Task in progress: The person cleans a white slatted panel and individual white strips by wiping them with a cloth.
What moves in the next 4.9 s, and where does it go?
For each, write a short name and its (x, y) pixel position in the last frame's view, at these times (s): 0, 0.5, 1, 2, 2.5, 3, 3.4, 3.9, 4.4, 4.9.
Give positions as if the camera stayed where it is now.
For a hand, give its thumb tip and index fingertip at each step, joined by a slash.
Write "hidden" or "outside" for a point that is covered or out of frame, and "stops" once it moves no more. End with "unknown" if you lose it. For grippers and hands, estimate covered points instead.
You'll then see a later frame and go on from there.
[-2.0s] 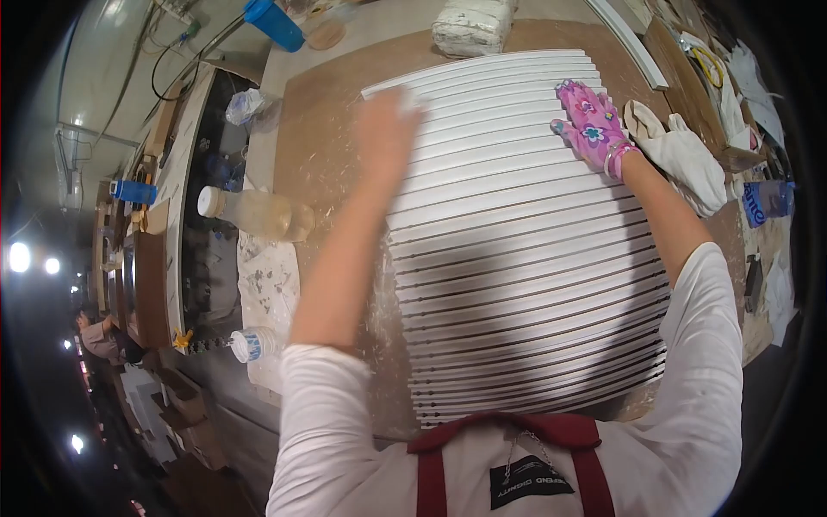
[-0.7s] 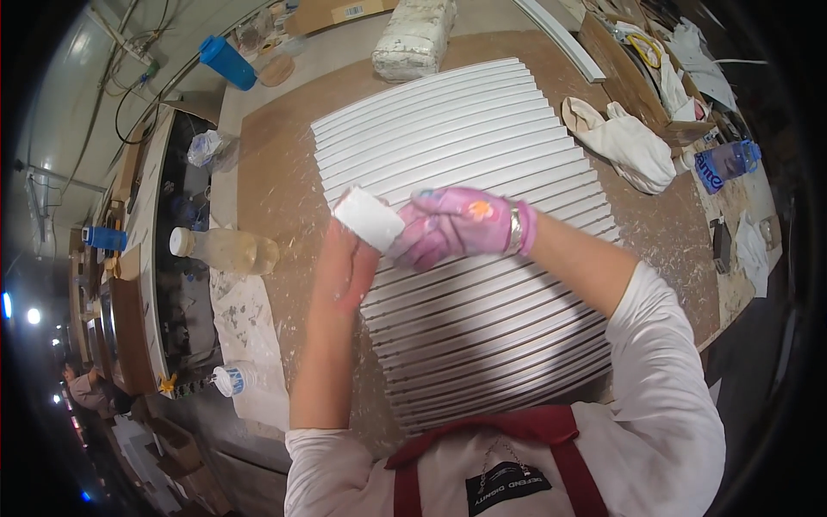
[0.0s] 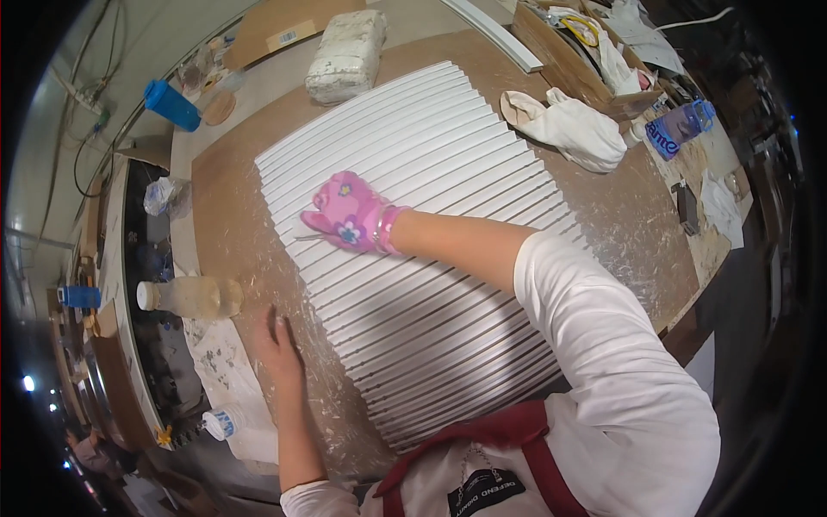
small white sanding pad: (311, 233) (492, 117) (498, 108) (325, 132) (433, 81) (401, 126) (359, 219) (554, 152) (570, 176) (464, 205)
left hand: (279, 321)/(269, 306) (287, 322)/(277, 309) (286, 322)/(277, 311) (287, 322)/(280, 312) (291, 319)/(281, 307) (294, 316)/(281, 303) (286, 318)/(275, 304) (280, 319)/(269, 306) (285, 313)/(274, 302) (289, 308)/(276, 300)
right hand: (323, 237)/(315, 211) (508, 122)/(504, 111) (521, 118)/(514, 100) (329, 136)/(339, 130) (433, 86)/(439, 80) (413, 120)/(404, 124) (357, 217)/(357, 211) (569, 165)/(563, 142) (585, 189)/(579, 168) (481, 222)/(476, 190)

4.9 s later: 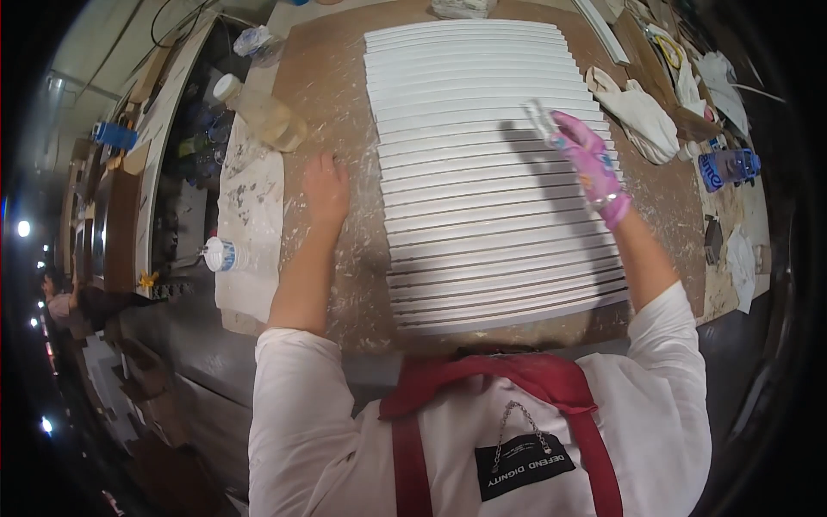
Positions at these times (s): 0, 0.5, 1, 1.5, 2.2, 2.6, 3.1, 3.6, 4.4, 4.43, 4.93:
small white sanding pad: (539, 120) (470, 115) (458, 91) (571, 117) (649, 184) (642, 164) (469, 123) (272, 198) (266, 207) stops
white wiping cloth: (638, 116) (638, 116) (638, 116) (638, 116) (638, 116) (638, 116) (638, 116) (638, 116) (638, 116) (643, 127) (656, 209)
left hand: (342, 165)/(331, 155) (352, 169)/(341, 154) (352, 175)/(340, 155) (337, 166)/(328, 151) (338, 163)/(330, 149) (343, 162)/(334, 149) (350, 204)/(350, 200) (371, 316)/(376, 308) (402, 336)/(364, 313) (403, 340)/(363, 319) (438, 353)/(432, 332)
right hand: (551, 135)/(551, 115) (485, 119)/(483, 116) (476, 98)/(471, 94) (564, 123)/(564, 124) (649, 196)/(655, 181) (645, 179)/(649, 163) (495, 136)/(491, 123) (282, 215)/(284, 201) (652, 129)/(657, 115) (657, 134)/(661, 118) (661, 211)/(668, 187)

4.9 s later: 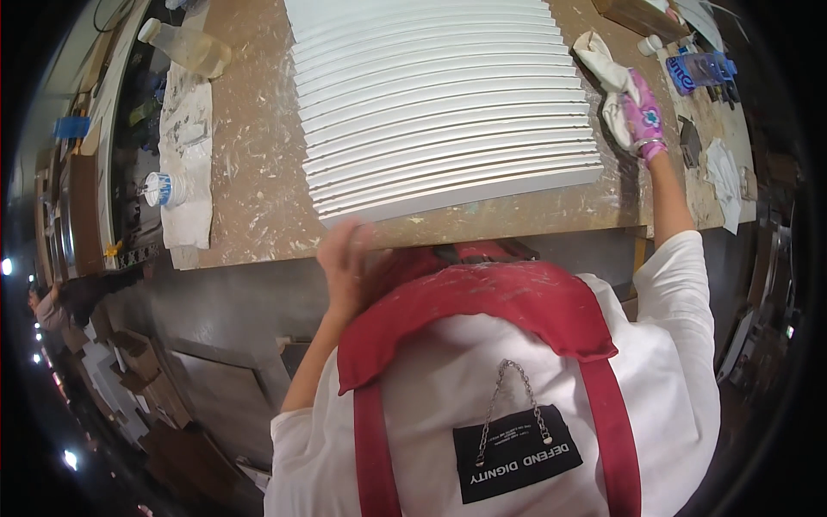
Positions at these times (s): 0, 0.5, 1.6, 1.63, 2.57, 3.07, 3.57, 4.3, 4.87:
white wiping cloth: (612, 88) (394, 173) (462, 107) (416, 132) (650, 134) (453, 147) (367, 174) (285, 117) (312, 114)
left hand: (376, 254)/(361, 225) (366, 217)/(338, 168) (376, 216)/(340, 172) (375, 215)/(338, 172) (384, 215)/(355, 167) (433, 116)/(433, 91) (346, 173)/(342, 148) (294, 129)/(285, 115) (279, 149)/(270, 128)
right hand: (623, 99)/(628, 76) (427, 210)/(399, 196) (529, 153)/(533, 115) (485, 164)/(486, 124) (661, 146)/(658, 129) (504, 173)/(507, 113) (523, 185)/(526, 123) (522, 188)/(525, 120) (521, 181)/(528, 108)

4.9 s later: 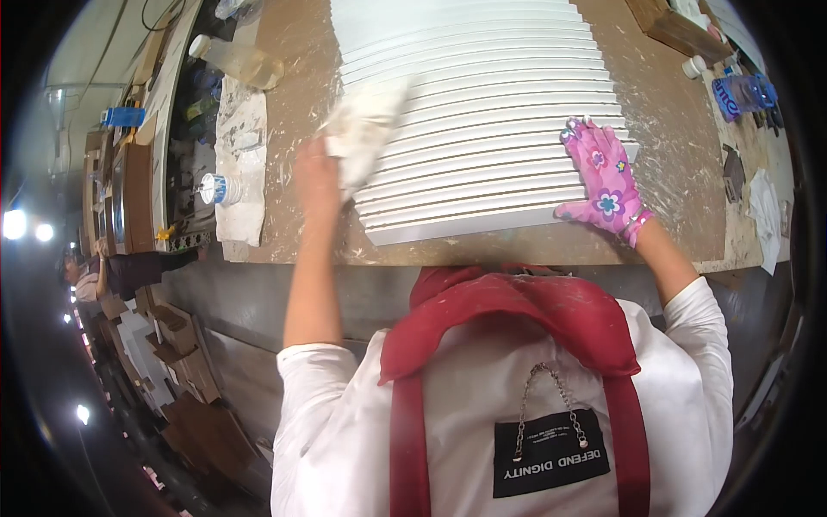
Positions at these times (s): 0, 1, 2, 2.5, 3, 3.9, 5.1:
white wiping cloth: (366, 127) (452, 100) (499, 82) (471, 72) (654, 66) (313, 81) (361, 46)
left hand: (332, 159)/(325, 139) (417, 156)/(385, 99) (429, 161)/(400, 110) unknown
right hand: (559, 209)/(571, 135) (462, 122)/(450, 76) (537, 111)/(517, 100) (498, 102)/(496, 87) (689, 49)/(666, 33) (559, 92)/(566, 58) (548, 51)/(554, 21)

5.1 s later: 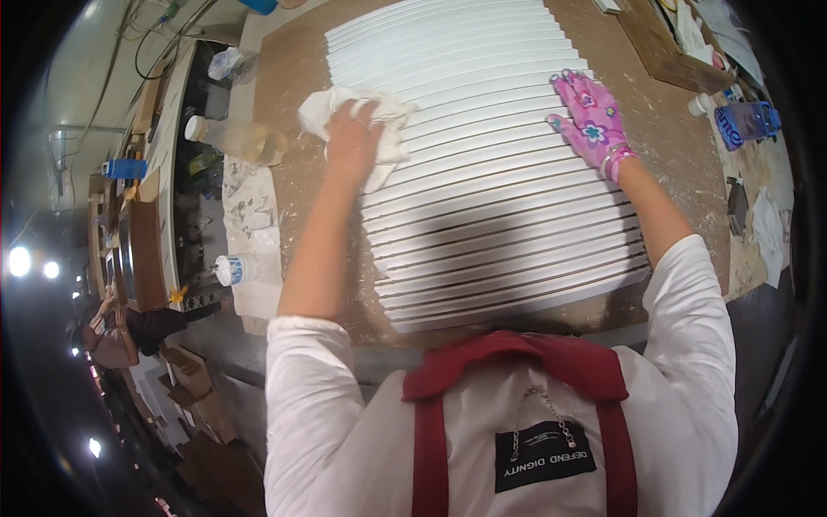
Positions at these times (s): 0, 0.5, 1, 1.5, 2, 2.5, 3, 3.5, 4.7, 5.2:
white wiping cloth: (362, 123) (489, 94) (369, 94) (376, 86) (442, 86) (403, 76) (458, 18) (603, 27) (369, 28) (372, 4)
left hand: (372, 123)/(359, 102) (524, 117)/(511, 87) (372, 96)/(370, 83) (355, 81)/(358, 63) (401, 105)/(386, 78) (394, 101)/(378, 79) (385, 67)/(365, 46) (389, 66)/(366, 47) (395, 17)/(379, 12) (373, 2)/outside
right hand: (555, 115)/(560, 79) (561, 116)/(563, 80) (535, 92)/(538, 57) (454, 70)/(453, 33) (471, 108)/(463, 96) (423, 106)/(410, 82) (460, 28)/(450, 15) (607, 18)/(612, 15) (495, 28)/(501, 4) (496, 30)/(503, 4)

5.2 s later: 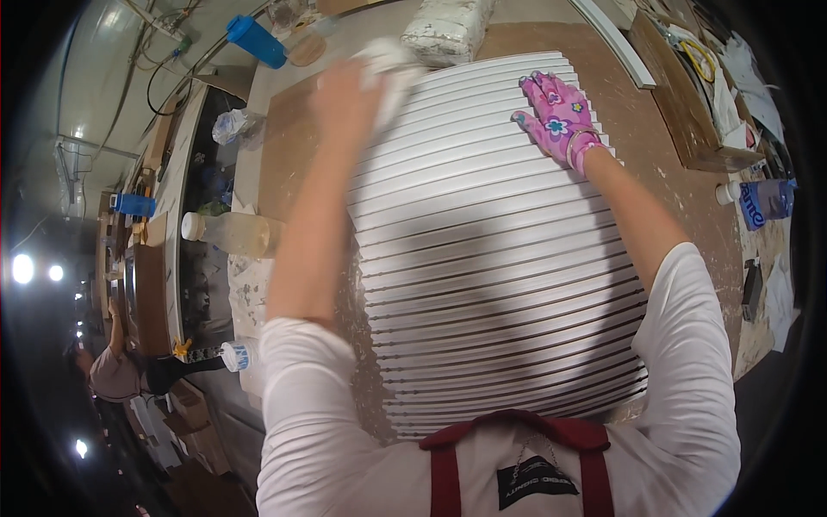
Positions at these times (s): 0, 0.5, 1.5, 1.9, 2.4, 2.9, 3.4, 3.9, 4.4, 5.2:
white wiping cloth: (385, 80) (317, 110) (406, 43) (490, 69) (477, 80) (538, 60) (469, 34) (369, 100) (438, 86) (464, 103)
left hand: (387, 78)/(366, 64) (313, 100)/(299, 98) (364, 79)/(348, 58) (382, 103)/(366, 93) (380, 103)/(364, 94) (382, 102)/(368, 92) (488, 30)/(465, 9) (352, 118)/(355, 111) (336, 79)/(334, 65) (389, 118)/(369, 101)
right hand: (523, 116)/(532, 82) (515, 109)/(523, 77) (423, 71)/(426, 55) (517, 73)/(510, 62) (471, 72)/(465, 67) (546, 62)/(541, 46) (500, 24)/(472, 30) (513, 80)/(524, 52) (422, 84)/(413, 99) (474, 123)/(457, 112)

